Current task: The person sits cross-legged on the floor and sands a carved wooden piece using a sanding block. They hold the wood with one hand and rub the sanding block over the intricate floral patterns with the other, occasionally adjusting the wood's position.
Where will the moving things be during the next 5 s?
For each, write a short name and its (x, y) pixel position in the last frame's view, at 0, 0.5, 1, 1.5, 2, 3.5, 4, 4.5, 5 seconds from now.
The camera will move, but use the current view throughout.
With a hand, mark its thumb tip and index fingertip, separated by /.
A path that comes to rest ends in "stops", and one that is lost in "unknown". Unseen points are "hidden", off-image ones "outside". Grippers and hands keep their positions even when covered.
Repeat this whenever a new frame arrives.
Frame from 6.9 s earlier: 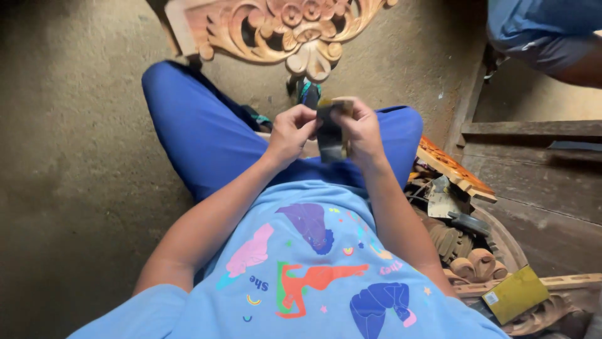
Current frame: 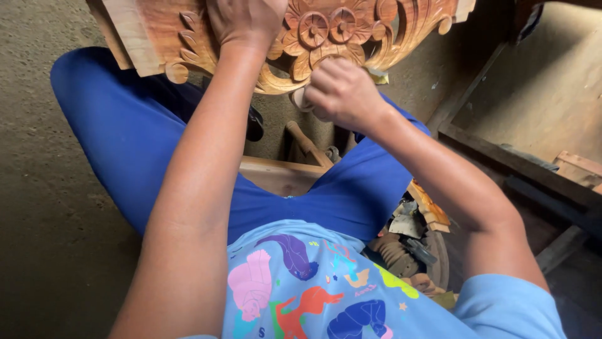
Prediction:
carved floral wooden panel: hidden hidden (323, 34) (337, 27) (336, 27) (324, 30) stops
folded gray sandpaper with yellow backing: (374, 77) (383, 68) (386, 66) (326, 87) (335, 84) (328, 89) (376, 85) (328, 95) (327, 73)
right hand: (313, 82)/(319, 87) (317, 81)/(323, 83) (322, 74)/(328, 78) (320, 88)/(329, 86) (332, 88)/(335, 86) (322, 91)/(319, 87) (315, 86)/(316, 83) (322, 100)/(322, 93) (315, 67)/(316, 67)

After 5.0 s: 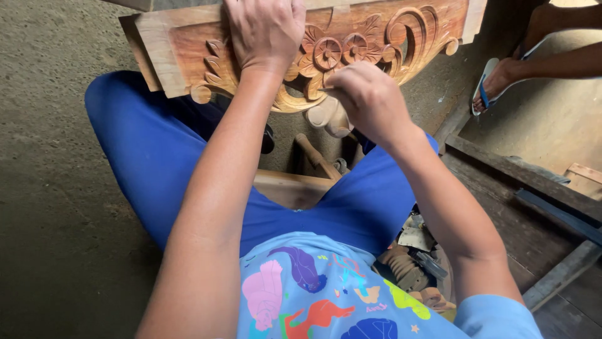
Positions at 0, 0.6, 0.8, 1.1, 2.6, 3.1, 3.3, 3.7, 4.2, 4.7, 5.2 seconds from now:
carved floral wooden panel: (335, 55) (339, 59) (341, 60) (355, 69) (350, 89) (349, 79) (352, 75) (349, 67) (387, 89) (356, 45) (346, 35)
folded gray sandpaper with yellow backing: (340, 96) (327, 110) (379, 175) (378, 201) hidden hidden hidden (489, 329) (350, 176) (413, 88) (403, 76)
left hand: outside/(284, 18) outside/(287, 6) outside/(288, 7) (321, 49)/(311, 14) (179, 109)/(167, 96) (320, 72)/outside (380, 44)/outside (373, 58)/outside (385, 85)/(374, 26) (319, 6)/(280, 7) outside
right hand: (329, 91)/(330, 91) (333, 119)/(334, 116) (349, 154)/(346, 154) (377, 175)/(382, 169) (453, 253)/(466, 273) unknown

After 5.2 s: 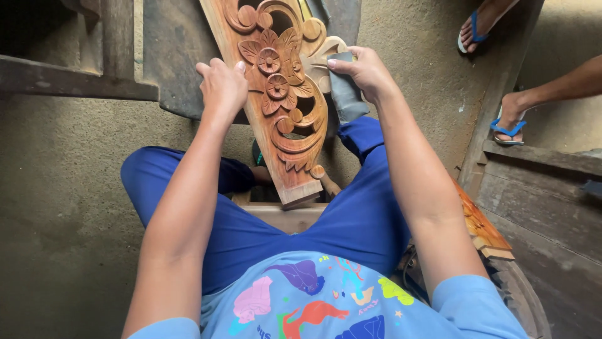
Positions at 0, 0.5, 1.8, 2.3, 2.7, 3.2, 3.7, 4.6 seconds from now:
carved floral wooden panel: (277, 73) (277, 78) (257, 40) (253, 35) (254, 40) stops
folded gray sandpaper with yellow backing: (345, 90) (344, 146) (320, 68) (342, 63) (317, 73) (322, 37) (352, 34) (308, 69)
left hand: (240, 63)/(223, 69) (325, 164)/(313, 137) (258, 10)/outside (256, 10)/outside (257, 12)/(236, 2) (258, 14)/(237, 5) stops
right hand: (327, 65)/(330, 58) (349, 124)/(362, 119) (326, 65)/(334, 65) (332, 67)/(340, 66) (314, 74)/(315, 73) (324, 40)/(314, 40) (315, 63)/(317, 67) (301, 70)/(302, 67)

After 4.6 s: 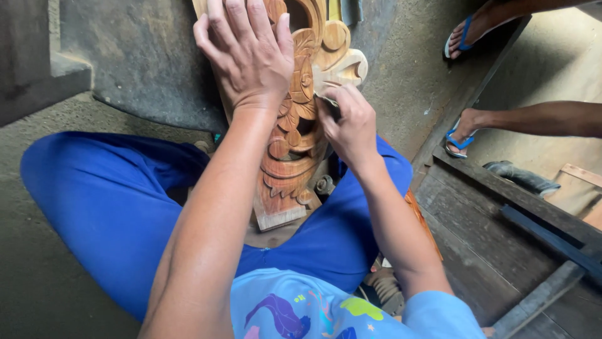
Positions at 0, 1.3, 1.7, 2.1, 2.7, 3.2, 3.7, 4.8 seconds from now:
folded gray sandpaper with yellow backing: (330, 106) (333, 107) (330, 106) (331, 114) (340, 117) (332, 104) (342, 118) (329, 107)
left hand: (282, 17)/outside (283, 17)/outside (283, 17)/outside (283, 18)/(256, 3) (284, 20)/(257, 7) (285, 20)/(258, 10) stops
right hand: (321, 104)/(323, 101) (324, 107)/(327, 105) (320, 107)/(325, 108) (324, 117)/(326, 115) (331, 115)/(329, 113) (322, 107)/(324, 105) (327, 114)/(333, 112) (323, 106)/(326, 104)

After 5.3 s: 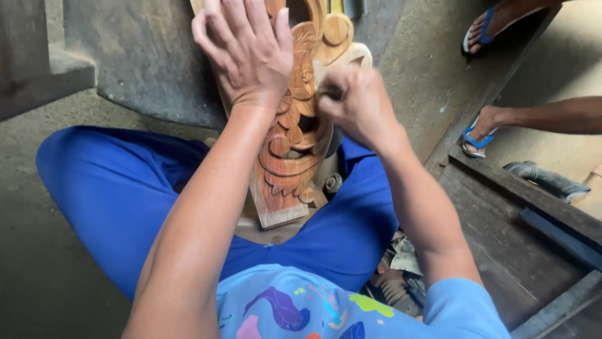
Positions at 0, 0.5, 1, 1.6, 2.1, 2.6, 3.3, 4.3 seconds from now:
carved floral wooden panel: (277, 60) (306, 72) (352, 123) (285, 72) (282, 70) (282, 71) (287, 70) (302, 73)
folded gray sandpaper with yellow backing: (331, 92) (383, 137) (373, 158) (337, 141) (329, 137) (325, 153) (334, 133) (342, 170)
left hand: (284, 13)/(255, 1) (300, 38)/(285, 20) (371, 183)/(368, 178) (269, 10)/outside (270, 10)/outside (271, 13)/outside (277, 14)/outside (297, 13)/outside
right hand: (329, 99)/(331, 101) (391, 114)/(402, 107) (377, 134)/(378, 129) (333, 112)/(337, 117) (330, 108)/(336, 116) (327, 119)/(330, 126) (334, 107)/(336, 111) (340, 131)/(341, 126)

